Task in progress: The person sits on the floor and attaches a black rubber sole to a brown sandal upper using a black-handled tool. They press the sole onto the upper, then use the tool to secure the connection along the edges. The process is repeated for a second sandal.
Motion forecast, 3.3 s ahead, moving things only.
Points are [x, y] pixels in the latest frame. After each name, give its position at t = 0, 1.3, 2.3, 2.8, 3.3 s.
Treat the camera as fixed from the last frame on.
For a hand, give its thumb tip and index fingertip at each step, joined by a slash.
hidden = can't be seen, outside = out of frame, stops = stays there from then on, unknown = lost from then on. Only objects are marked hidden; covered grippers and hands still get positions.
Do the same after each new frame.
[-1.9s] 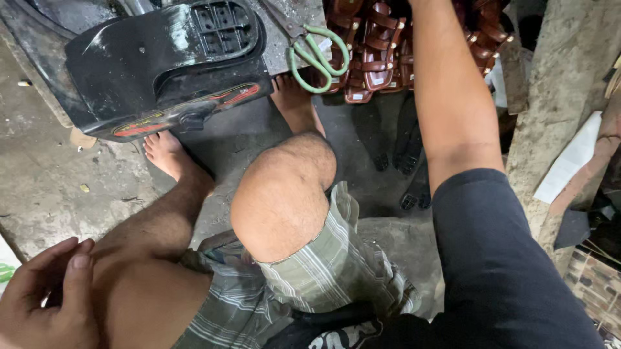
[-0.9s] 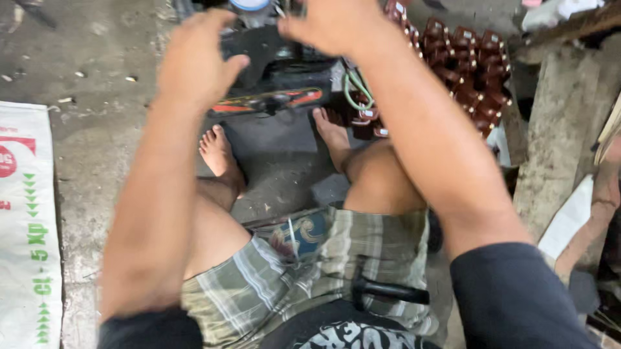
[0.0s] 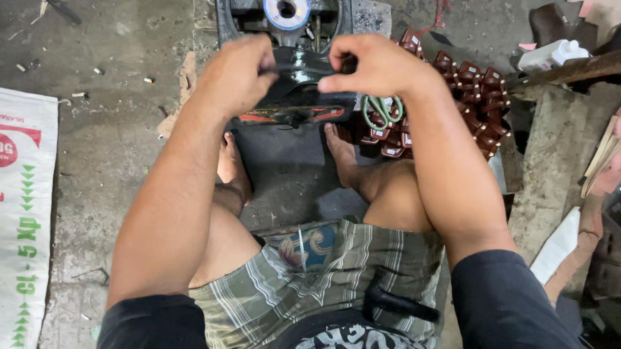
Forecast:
black rubber sole: [296, 66] [310, 22] [309, 60] hidden hidden
left hand: [272, 79]/[265, 65] [275, 60]/[267, 39] [302, 103]/[302, 92] unknown

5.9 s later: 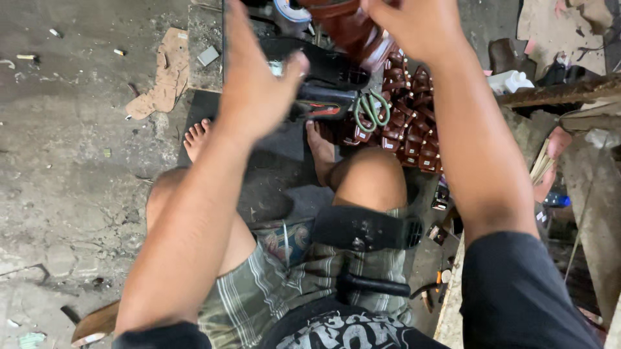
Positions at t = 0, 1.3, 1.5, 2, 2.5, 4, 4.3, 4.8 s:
black rubber sole: [365, 230] [482, 249] [492, 289] [352, 328] [341, 323] [352, 282] [368, 293] [363, 296]
brown strapped sandal upper: [351, 27] [313, 287] [312, 284] [312, 292] [305, 313] [338, 252] [347, 268] [348, 273]
left hand: [312, 66]/outside [310, 262]/[307, 230] [309, 260]/[304, 225] [288, 295]/[314, 246] [300, 308]/[321, 255] [279, 315]/[252, 280] [332, 330]/[319, 282] [344, 322]/[339, 298]
right hand: [374, 16]/[384, 8] [496, 241]/[505, 251] [479, 277]/[499, 260] [359, 302]/[348, 279] [349, 295]/[343, 273] [388, 287]/[394, 268] [383, 296]/[385, 277] [375, 293]/[388, 267]

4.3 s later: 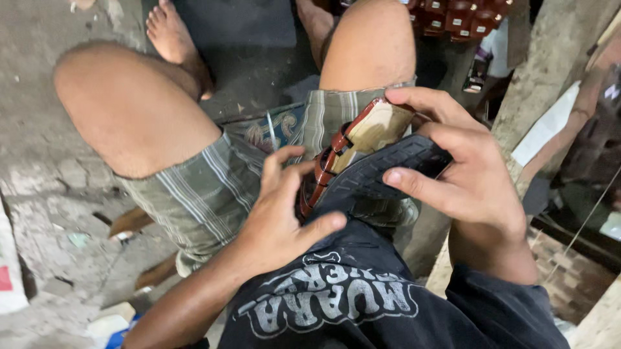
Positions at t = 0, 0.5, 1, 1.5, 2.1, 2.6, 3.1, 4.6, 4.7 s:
black rubber sole: [374, 177] [367, 180] [372, 182] [357, 181] [360, 190] [383, 180] [343, 165] [300, 125] [286, 121]
brown strapped sandal upper: [347, 147] [348, 153] [359, 151] [341, 155] [351, 174] [353, 147] [351, 130] [259, 140] [259, 138]
left hand: [332, 219]/[316, 169] [343, 210]/[338, 185] [342, 187]/[330, 172] [345, 190]/[331, 158] [362, 204]/[356, 168] [366, 184]/[364, 167] [327, 146]/[327, 127] [359, 149]/[365, 128] [361, 148]/[366, 133]
right hand: [391, 178]/[397, 154] [381, 175]/[402, 142] [388, 182]/[398, 143] [388, 176]/[392, 153] [384, 195]/[391, 170] [375, 190]/[389, 165] [388, 151]/[395, 134] [364, 148]/[376, 118] [364, 146]/[375, 119]

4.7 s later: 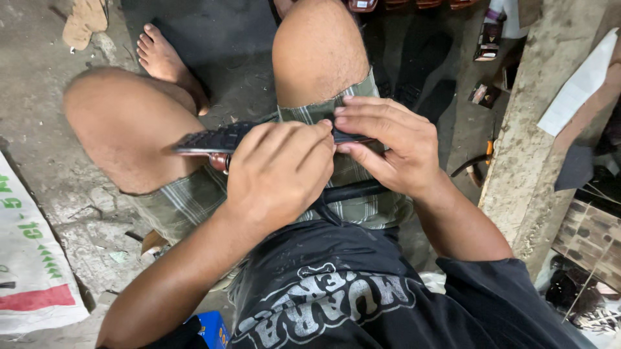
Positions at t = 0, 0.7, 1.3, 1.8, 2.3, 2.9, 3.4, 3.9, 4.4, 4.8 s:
black rubber sole: [247, 139] [302, 134] [401, 188] [307, 175] [275, 150] [280, 148] [256, 141] [238, 136] [221, 131] [243, 170]
brown strapped sandal upper: [221, 161] [303, 148] [412, 261] [351, 173] [275, 188] [348, 127] [237, 66] [236, 151] [249, 195] [260, 199]
left hand: [329, 156]/[329, 141] [327, 147]/[310, 127] [394, 242]/[403, 200] [291, 279]/[266, 232] [270, 206]/[228, 178] [267, 217]/[246, 197] [220, 171]/[211, 137] [259, 174]/[250, 137] [200, 216]/[209, 151] [226, 184]/[235, 144]
right hand: [339, 149]/[343, 121] [366, 149]/[358, 119] [478, 277]/[493, 239] [321, 265]/[307, 222] [285, 185]/[274, 159] [286, 205]/[283, 191] [292, 199]/[288, 145] [278, 182]/[269, 162] [295, 192]/[294, 183] [299, 187]/[295, 190]

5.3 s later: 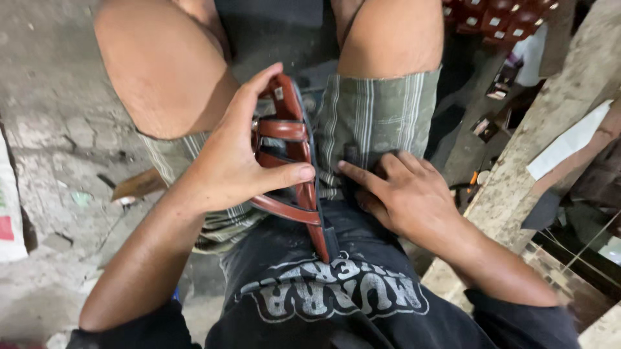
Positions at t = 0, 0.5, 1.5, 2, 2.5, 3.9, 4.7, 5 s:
black rubber sole: [317, 179] [315, 173] [312, 171] [307, 175] [309, 170] [336, 163] [352, 143] [347, 146]
brown strapped sandal upper: [291, 160] [295, 165] [294, 169] [287, 173] [288, 168] [309, 162] [321, 144] [319, 149]
black-handled tool: [410, 212] [392, 223] [378, 214] [381, 199] [390, 191] [419, 189] [449, 165] [432, 179]
left hand: [308, 176]/[276, 66] [305, 229]/[307, 115] [313, 226]/[309, 137] [303, 199]/[303, 141] [306, 220]/[285, 108] [331, 203]/[328, 115] [341, 177]/[341, 95] [341, 172]/[349, 121]
right hand: [359, 202]/[338, 164] [361, 217]/[363, 178] [340, 230]/[335, 221] [339, 214]/[334, 203] [334, 218]/[328, 206] [360, 209]/[357, 199] [378, 179]/[376, 164] [372, 178]/[369, 169]

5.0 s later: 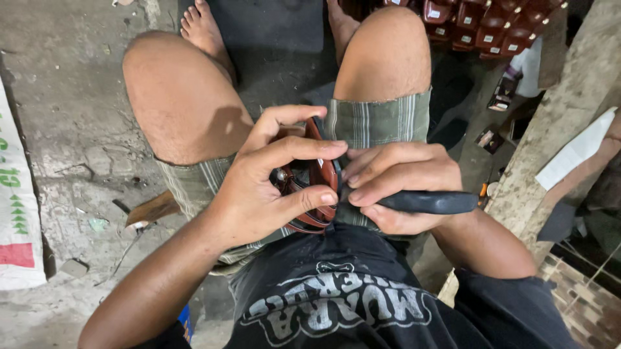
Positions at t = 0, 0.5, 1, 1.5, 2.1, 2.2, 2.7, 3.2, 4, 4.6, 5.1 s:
black rubber sole: [337, 173] [342, 188] [339, 183] [326, 213] [304, 202] [295, 176] [313, 206] [312, 204] [311, 185] [329, 190] [332, 188]
brown strapped sandal upper: [310, 176] [314, 192] [313, 183] [310, 213] [285, 191] [280, 188] [303, 207] [304, 204] [298, 189] [313, 194] [314, 195]
black-handled tool: [419, 202] [436, 191] [426, 208] [399, 221] [394, 240] [395, 240] [395, 236] [387, 227] [397, 246] [403, 244] [406, 226]
left hand: [333, 198]/[337, 150] [341, 206]/[353, 174] [336, 225]/[352, 138] [324, 228]/[337, 192] [324, 259]/[326, 243] [326, 264]/[326, 249] [335, 271]/[341, 193] [329, 260]/[343, 198] [318, 251]/[308, 154] [328, 271]/[339, 173] [327, 263]/[330, 163]
right hand: [363, 202]/[360, 194] [379, 213]/[372, 201] [366, 220]/[363, 209] [352, 230]/[349, 223] [356, 257]/[351, 249] [358, 258]/[353, 250] [357, 257]/[349, 245] [355, 258]/[347, 248] [359, 257]/[356, 244] [359, 258]/[358, 248] [363, 248]/[360, 239]

